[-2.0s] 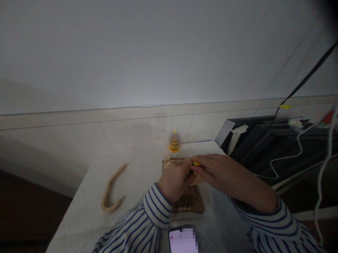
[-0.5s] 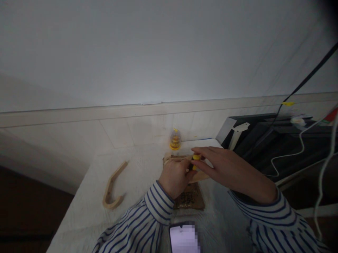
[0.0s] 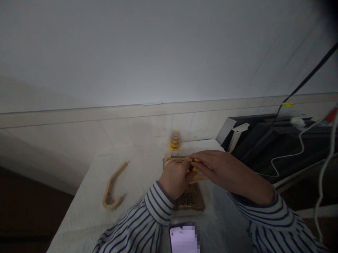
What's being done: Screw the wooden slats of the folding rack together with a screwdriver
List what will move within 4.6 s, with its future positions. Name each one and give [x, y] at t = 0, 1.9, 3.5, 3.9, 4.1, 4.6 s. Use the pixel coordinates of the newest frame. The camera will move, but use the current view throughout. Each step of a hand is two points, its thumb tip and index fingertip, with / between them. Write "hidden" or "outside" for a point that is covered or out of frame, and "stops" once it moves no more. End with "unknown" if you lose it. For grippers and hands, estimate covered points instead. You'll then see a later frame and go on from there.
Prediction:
right hand: [196, 164]/[191, 165] [195, 164]/[192, 166] [196, 165]/[191, 164] [195, 165]/[192, 164] [196, 164]/[192, 164] [197, 167]/[187, 156]

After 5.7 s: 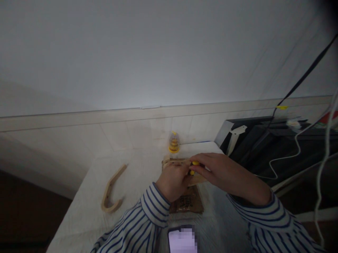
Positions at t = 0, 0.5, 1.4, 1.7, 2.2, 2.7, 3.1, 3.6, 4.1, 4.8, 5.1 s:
right hand: [192, 167]/[192, 170] [193, 168]/[188, 159] [192, 168]/[190, 169] [192, 168]/[189, 168] [192, 169]/[187, 164] [193, 168]/[185, 165] [192, 169]/[190, 170] [192, 167]/[190, 168] [193, 168]/[186, 169] [191, 169]/[191, 169] [191, 169]/[189, 169]

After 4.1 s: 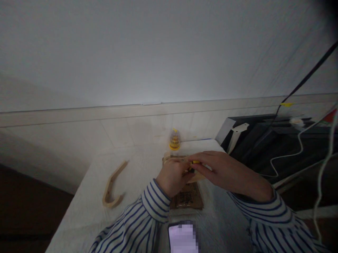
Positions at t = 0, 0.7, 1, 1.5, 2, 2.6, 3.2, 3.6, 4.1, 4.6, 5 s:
right hand: [194, 165]/[187, 166] [192, 166]/[192, 167] [192, 166]/[190, 166] [195, 167]/[188, 161] [194, 165]/[190, 166] [193, 165]/[191, 164] [193, 165]/[188, 158] [193, 165]/[188, 165] [193, 165]/[192, 168] [193, 164]/[193, 166] [195, 165]/[188, 158]

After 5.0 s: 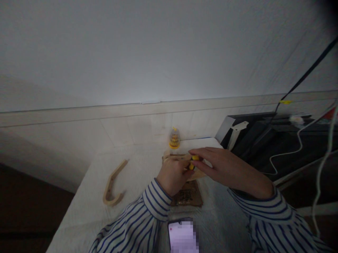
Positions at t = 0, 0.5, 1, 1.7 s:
right hand: [194, 163]/[187, 155] [194, 162]/[190, 162] [192, 163]/[191, 163] [193, 164]/[187, 156]

